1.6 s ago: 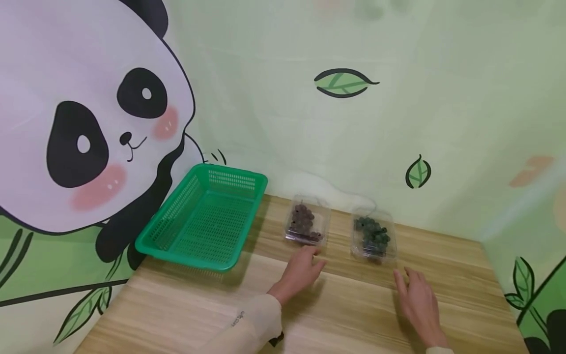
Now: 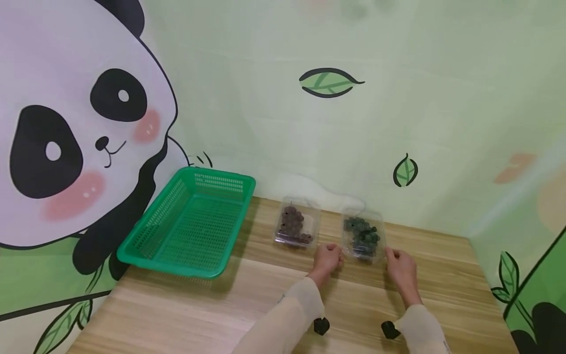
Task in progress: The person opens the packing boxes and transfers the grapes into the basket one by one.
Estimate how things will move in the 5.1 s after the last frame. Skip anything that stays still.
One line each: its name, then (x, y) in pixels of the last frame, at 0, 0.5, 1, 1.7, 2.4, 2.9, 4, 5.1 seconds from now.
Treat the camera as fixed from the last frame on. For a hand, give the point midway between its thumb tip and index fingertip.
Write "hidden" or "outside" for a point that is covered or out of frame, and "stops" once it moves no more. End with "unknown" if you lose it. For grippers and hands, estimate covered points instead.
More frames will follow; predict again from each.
clear plastic box of dark green grapes: (363, 235) (363, 236) (363, 239) (362, 249) (361, 256) (361, 262) (360, 278) (360, 296)
left hand: (334, 241) (335, 242) (337, 248) (336, 259) (334, 267) (333, 272) (330, 287) (328, 306)
right hand: (376, 244) (373, 245) (371, 251) (370, 262) (370, 271) (370, 277) (370, 294) (372, 313)

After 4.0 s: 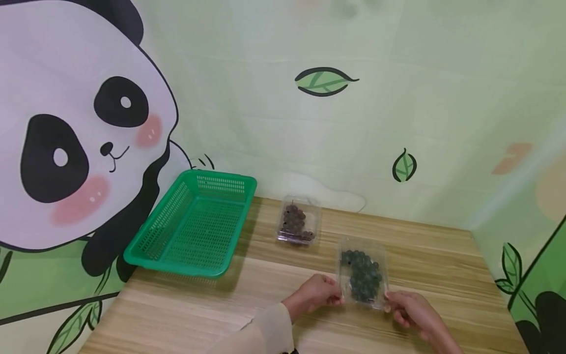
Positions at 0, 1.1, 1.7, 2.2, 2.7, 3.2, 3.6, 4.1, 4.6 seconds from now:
clear plastic box of dark green grapes: (363, 273) (363, 291) (363, 295) stops
left hand: (333, 283) (331, 302) (330, 306) (332, 306) (333, 307) (334, 308) (330, 299) (326, 289) (319, 265)
right hand: (373, 289) (374, 307) (375, 312) (377, 311) (378, 311) (378, 306) (377, 299) (378, 296) (379, 294)

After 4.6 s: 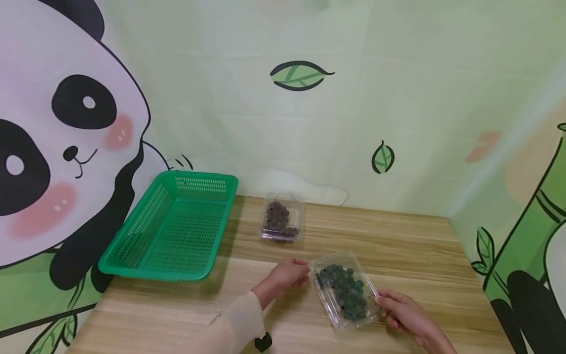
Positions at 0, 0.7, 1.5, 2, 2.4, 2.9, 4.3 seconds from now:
left hand: (304, 261) (310, 258) (306, 266) (305, 271) (305, 273) (305, 277) (306, 288)
right hand: (363, 286) (364, 285) (364, 282) (365, 279) (365, 276) (364, 272) (359, 259)

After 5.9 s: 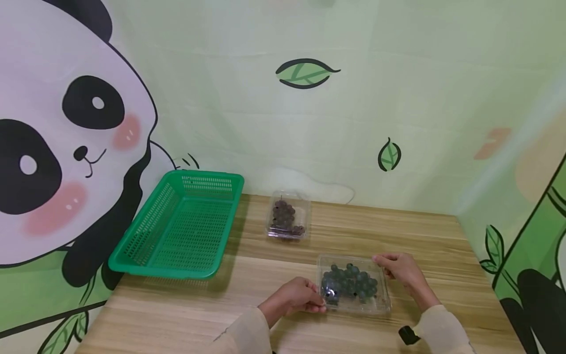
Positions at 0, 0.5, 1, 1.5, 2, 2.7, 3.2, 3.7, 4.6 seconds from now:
right hand: (363, 253) (366, 252) (367, 251) (358, 256) (348, 262) (332, 271) (322, 277) (318, 285) (315, 287)

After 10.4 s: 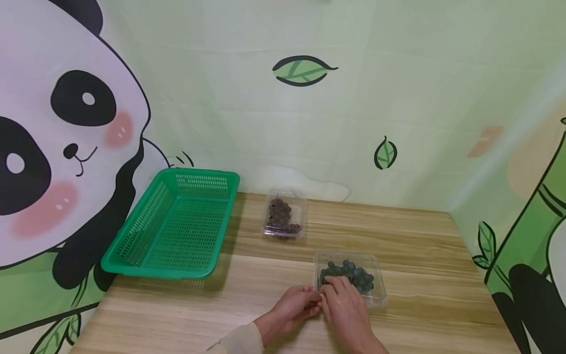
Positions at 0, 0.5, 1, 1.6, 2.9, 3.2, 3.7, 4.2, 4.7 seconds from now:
right hand: (317, 283) (317, 279) (322, 276) (323, 278) (338, 278) (341, 280) (345, 280) (353, 283) (356, 283)

